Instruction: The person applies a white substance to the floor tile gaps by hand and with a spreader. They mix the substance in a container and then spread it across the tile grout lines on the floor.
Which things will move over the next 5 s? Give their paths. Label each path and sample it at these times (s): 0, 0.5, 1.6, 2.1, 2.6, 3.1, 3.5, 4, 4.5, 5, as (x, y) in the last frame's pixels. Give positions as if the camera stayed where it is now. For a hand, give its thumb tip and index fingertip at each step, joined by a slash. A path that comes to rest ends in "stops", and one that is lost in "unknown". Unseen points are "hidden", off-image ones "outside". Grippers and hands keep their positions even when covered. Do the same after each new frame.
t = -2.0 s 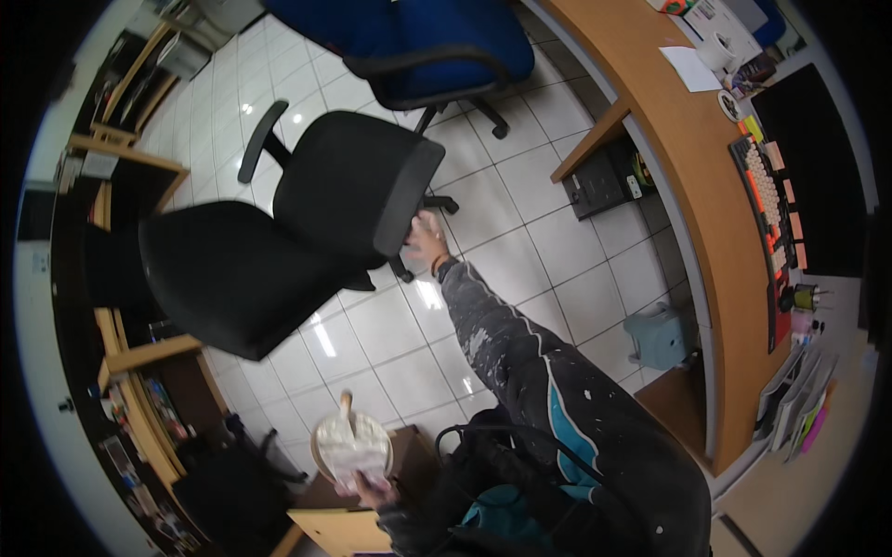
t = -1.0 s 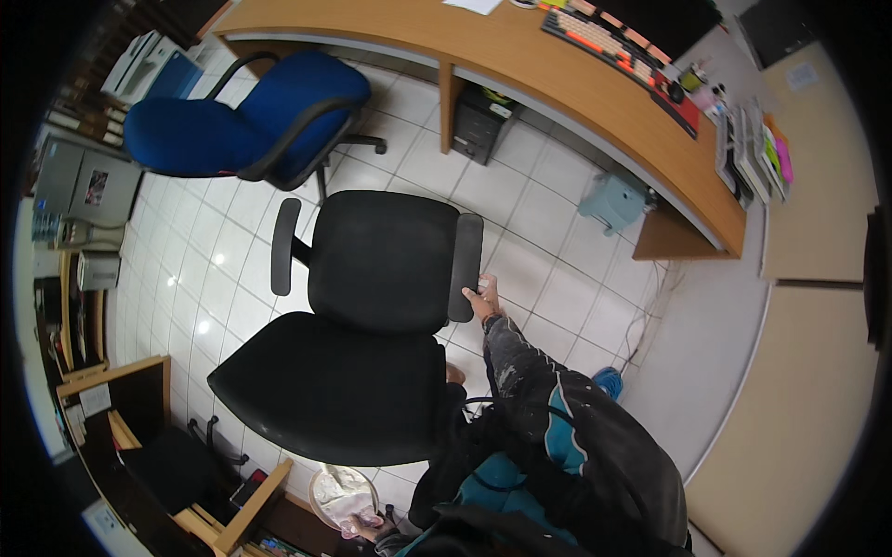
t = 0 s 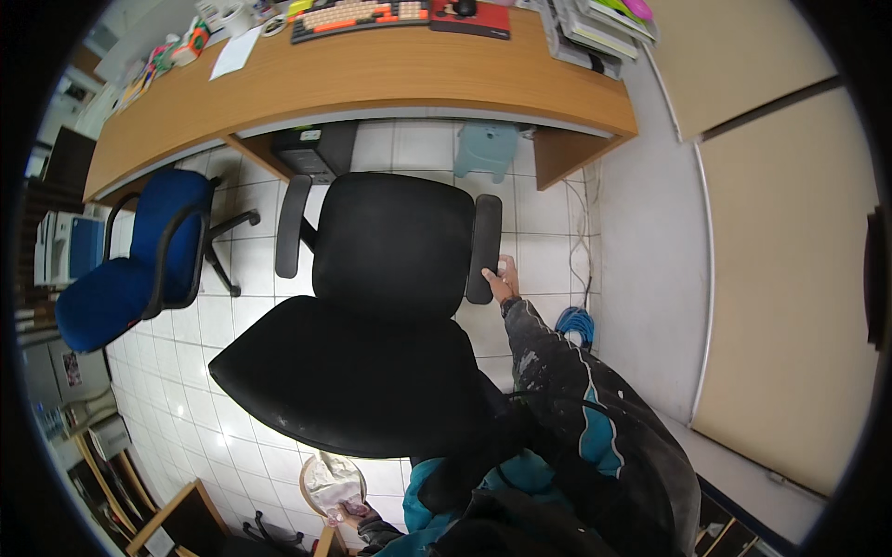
black office chair: (387, 285) (440, 252) stops
round tan container of white paste: (333, 485) (300, 436) (252, 329) (261, 338) (316, 363) (369, 341) (378, 343) (388, 394) stops
wide red plastic spreader: (337, 497) (306, 455) (232, 338) (246, 333) (298, 357) (355, 330) (368, 330) (368, 336) (363, 345) (370, 376)
putty knife with wooden handle: (325, 461) (299, 403) (274, 297) (296, 327) (348, 358) (391, 344) (396, 355) (388, 357) (383, 370) (393, 405)
left hand: (335, 502)/(336, 498) (300, 453)/(303, 449) (232, 337)/(238, 336) (240, 329)/(244, 333) (292, 354)/(295, 355) (352, 324)/(353, 323) (367, 329)/(370, 322) (364, 335)/(364, 325) (360, 340)/(361, 338) (366, 372)/(370, 367)
right hand: (485, 270)/(496, 257) (523, 253)/(537, 238) (464, 422)/(471, 415) (307, 478)/(311, 480) (297, 506)/(301, 505) (442, 423)/(449, 416) (404, 404)/(410, 394) (387, 367)/(390, 357) (383, 378)/(385, 376) (392, 409)/(389, 411)

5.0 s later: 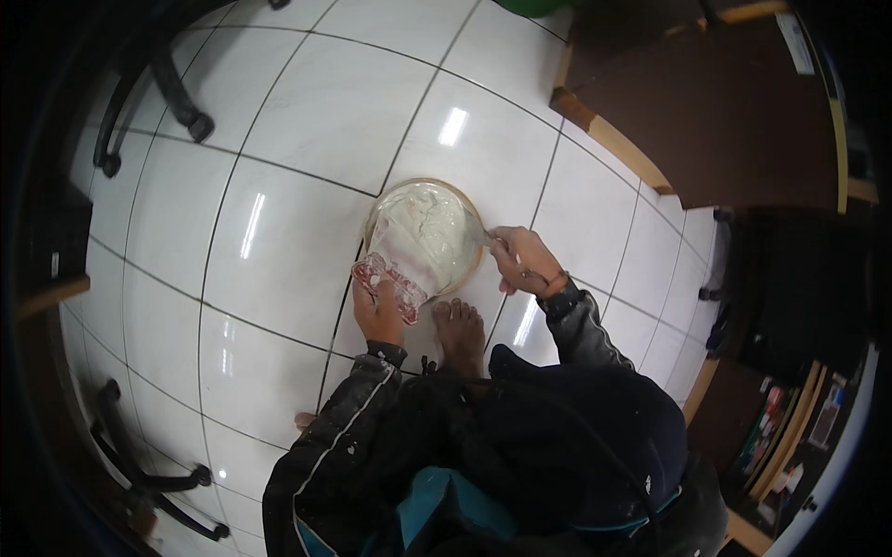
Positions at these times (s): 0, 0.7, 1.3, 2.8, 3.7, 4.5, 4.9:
wide red plastic spreader: (394, 276) (401, 267) (387, 258) (387, 264) (417, 242) stops
putty knife with wooden handle: (486, 238) (470, 215) (476, 246) (465, 256) (489, 291) (478, 297) (477, 293)
left hand: (380, 279)/(376, 268) (372, 265)/(379, 264) (354, 255)/(362, 256) (349, 251)/(356, 257) (411, 250)/(411, 243) (400, 246)/(399, 238) (409, 247)/(404, 240)
right hand: (493, 245)/(496, 258) (484, 228)/(484, 224) (486, 264)/(490, 262) (476, 274)/(476, 267) (513, 319)/(497, 292) (500, 322)/(486, 295) (500, 318)/(488, 292)

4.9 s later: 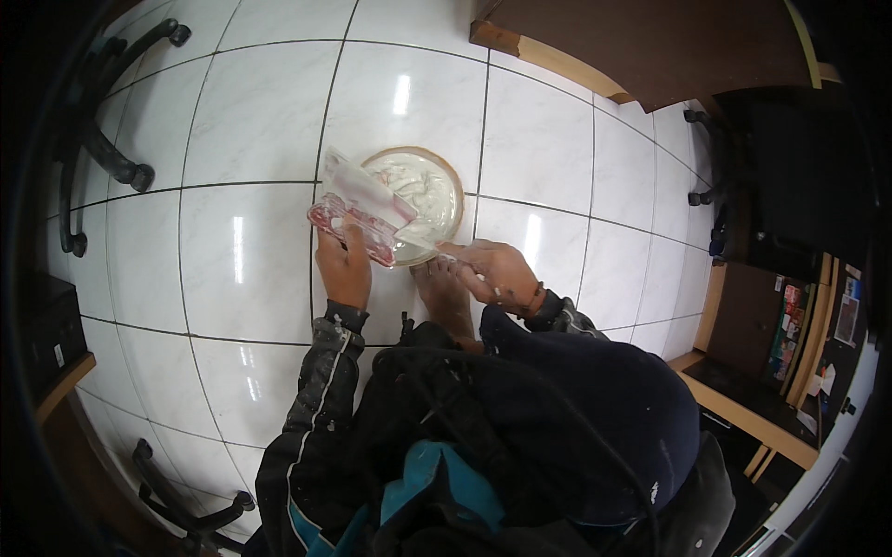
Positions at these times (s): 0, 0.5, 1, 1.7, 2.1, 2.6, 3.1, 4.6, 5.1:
wide red plastic spreader: (360, 209) (374, 224) (382, 231) (364, 219) (382, 217) (339, 214) (376, 240) (317, 206) (316, 208)
putty knife with wooden handle: (435, 246) (406, 225) (408, 230) (433, 248) (443, 199) (433, 243) (431, 237) (429, 219) (411, 208)
left hand: (350, 219)/(346, 214) (373, 234)/(368, 225) (377, 234)/(369, 225) (353, 225)/(352, 218) (359, 226)/(361, 215) (353, 223)/(372, 222) (376, 231)/(387, 241) (302, 225)/(307, 211) (302, 222)/(314, 204)
right hand: (466, 266)/(446, 242) (431, 250)/(413, 228) (431, 252)/(415, 232) (454, 261)/(437, 240) (460, 212)/(444, 192) (478, 273)/(450, 243) (464, 270)/(437, 237) (444, 232)/(428, 215) (422, 220)/(424, 212)

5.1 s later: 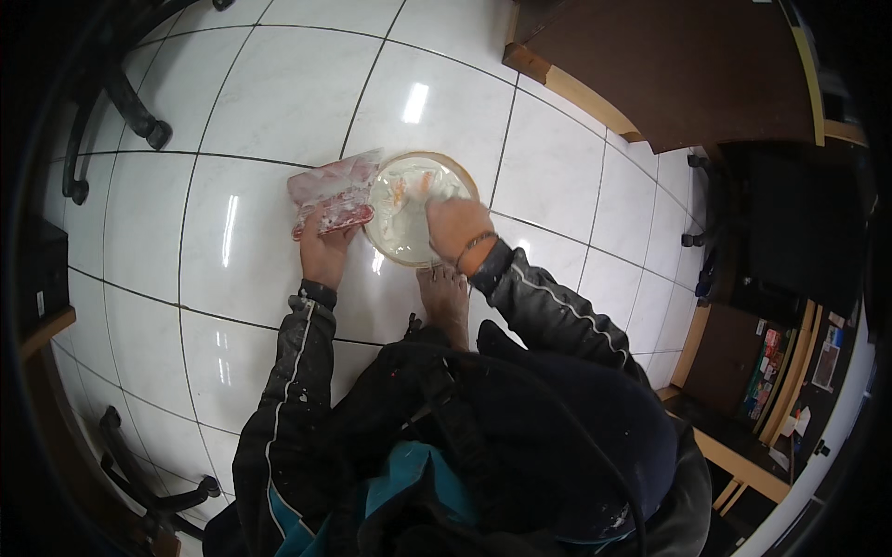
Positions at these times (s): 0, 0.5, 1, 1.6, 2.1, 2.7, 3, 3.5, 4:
wide red plastic spreader: (333, 196) (344, 195) (347, 201) (315, 182) (310, 194) (313, 194) (311, 194) (339, 199) (336, 189)
putty knife with wooden handle: (426, 212) (451, 214) (456, 228) (453, 230) (428, 219) (405, 214) (391, 222) (405, 208) (460, 183)
left hand: (318, 207)/(331, 192) (329, 204)/(339, 191) (332, 211)/(347, 197) (302, 198)/(318, 181) (292, 205)/(305, 192) (301, 207)/(311, 194) (297, 206)/(309, 192) (322, 208)/(336, 198) (320, 199)/(339, 183)
right hand: (435, 225)/(438, 218) (457, 235)/(448, 220) (464, 247)/(458, 238) (470, 241)/(454, 224) (439, 233)/(420, 221) (421, 225)/(405, 213) (405, 237)/(384, 226) (424, 227)/(410, 217) (474, 189)/(459, 181)

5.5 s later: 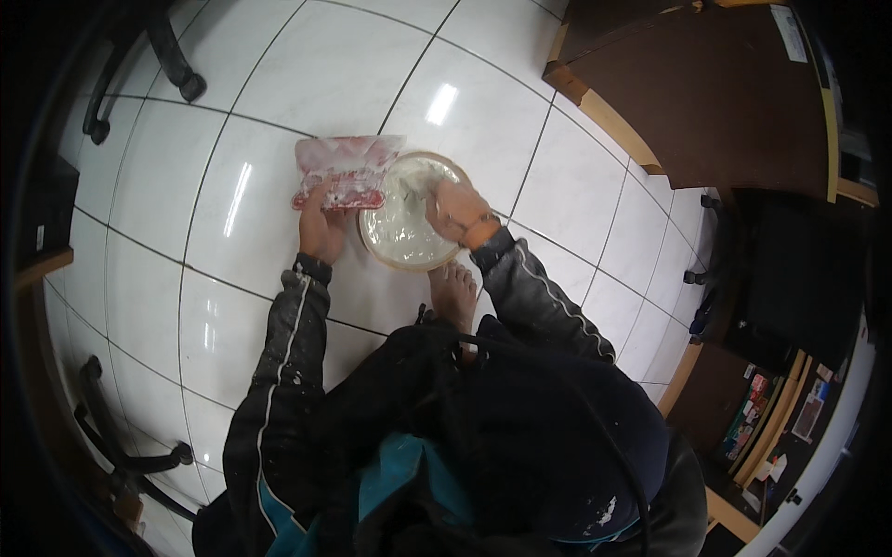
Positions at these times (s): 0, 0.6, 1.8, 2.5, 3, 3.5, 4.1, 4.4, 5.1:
wide red plastic spreader: (344, 171) (347, 174) (354, 172) (366, 178) (359, 182) (364, 179) (370, 180) (363, 179) (364, 182)
putty knife with wooden handle: (429, 195) (422, 211) (422, 225) (462, 201) (429, 213) (420, 217) (468, 220) (467, 234) (505, 203)
left hand: (326, 178)/(334, 168) (330, 182)/(343, 172) (335, 180)/(351, 172) (346, 187)/(358, 177) (340, 189)/(352, 179) (339, 188)/(356, 179) (352, 189)/(366, 180) (354, 195)/(359, 183) (344, 193)/(347, 180)
right hand: (429, 210)/(436, 205) (428, 232)/(423, 218) (433, 253)/(435, 245) (461, 223)/(465, 213) (424, 229)/(433, 217) (421, 232)/(423, 228) (471, 235)/(466, 226) (469, 243)/(468, 238) (510, 208)/(509, 209)

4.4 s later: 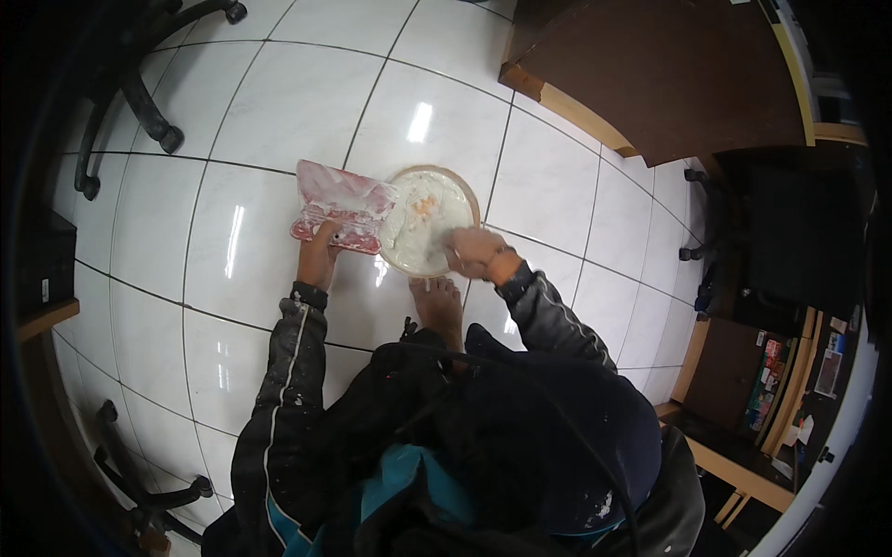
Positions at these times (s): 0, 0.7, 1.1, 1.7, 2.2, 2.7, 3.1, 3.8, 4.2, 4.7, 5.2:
wide red plastic spreader: (341, 206) (343, 209) (336, 221) (284, 211) (308, 227) (318, 226) (311, 220) (295, 215) (282, 214) (341, 178) (431, 129)
putty knife with wooden handle: (449, 245) (486, 207) (450, 222) (372, 218) (388, 194) (378, 220) (378, 188) (352, 218) (398, 219) (435, 210) (435, 210)
left hand: (335, 222)/(339, 210) (325, 221)/(327, 209) (324, 235)/(327, 225) (269, 230)/(274, 213) (279, 227)/(288, 218) (289, 230)/(298, 219) (290, 230)/(298, 220) (275, 227)/(282, 215) (259, 228)/(267, 214) (343, 213)/(344, 194) (315, 241)/(299, 226)
right hand: (452, 253)/(451, 248) (487, 213)/(487, 214) (446, 227)/(454, 238) (368, 221)/(375, 231) (398, 205)/(391, 189) (405, 232)/(379, 219) (411, 204)/(389, 185) (402, 218)/(363, 214) (427, 226)/(402, 219) (359, 226)/(345, 217) (437, 146)/(435, 129)

